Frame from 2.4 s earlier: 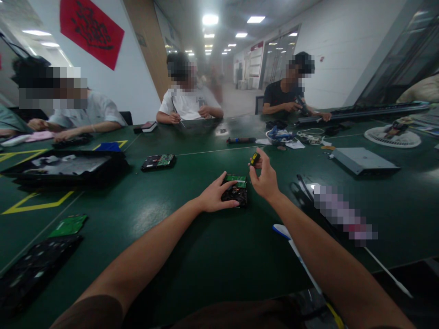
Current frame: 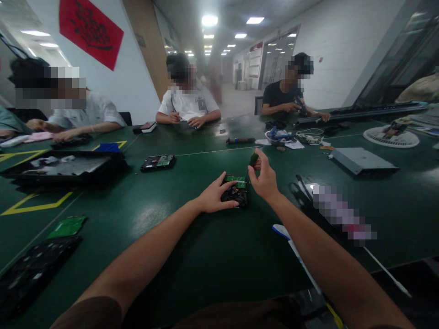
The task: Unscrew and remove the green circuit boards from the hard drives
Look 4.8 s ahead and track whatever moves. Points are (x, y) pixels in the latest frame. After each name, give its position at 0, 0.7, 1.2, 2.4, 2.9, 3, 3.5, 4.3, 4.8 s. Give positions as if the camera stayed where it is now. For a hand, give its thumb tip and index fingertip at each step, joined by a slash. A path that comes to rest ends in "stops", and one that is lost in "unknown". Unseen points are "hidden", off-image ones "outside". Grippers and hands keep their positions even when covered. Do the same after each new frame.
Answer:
yellow and black screwdriver: (254, 161) (253, 161) (254, 161) (253, 161) (262, 160) (264, 160) (256, 178) (254, 181) (250, 181)
right hand: (251, 167)/(257, 149) (250, 167)/(256, 150) (250, 167)/(256, 149) (250, 168)/(255, 151) (256, 165)/(264, 146) (260, 165)/(265, 147) (254, 180)/(252, 177) (250, 181)/(249, 180) (248, 180)/(247, 181)

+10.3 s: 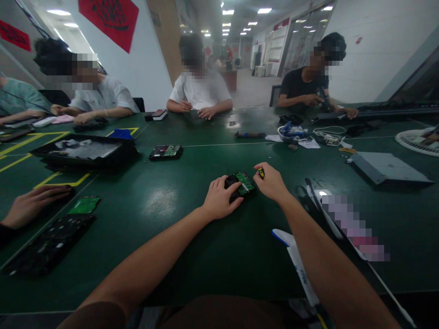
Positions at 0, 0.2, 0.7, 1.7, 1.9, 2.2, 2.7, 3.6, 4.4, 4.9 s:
yellow and black screwdriver: (261, 173) (270, 167) (265, 165) (258, 164) (254, 166) (252, 166) (257, 161) (260, 162) stops
right hand: (257, 173)/(254, 169) (266, 167)/(264, 157) (263, 169)/(264, 150) (254, 171)/(259, 150) (252, 173)/(252, 153) (252, 174)/(249, 154) (255, 168)/(258, 148) (255, 167)/(261, 150) (254, 168)/(261, 149) (258, 167)/(262, 148)

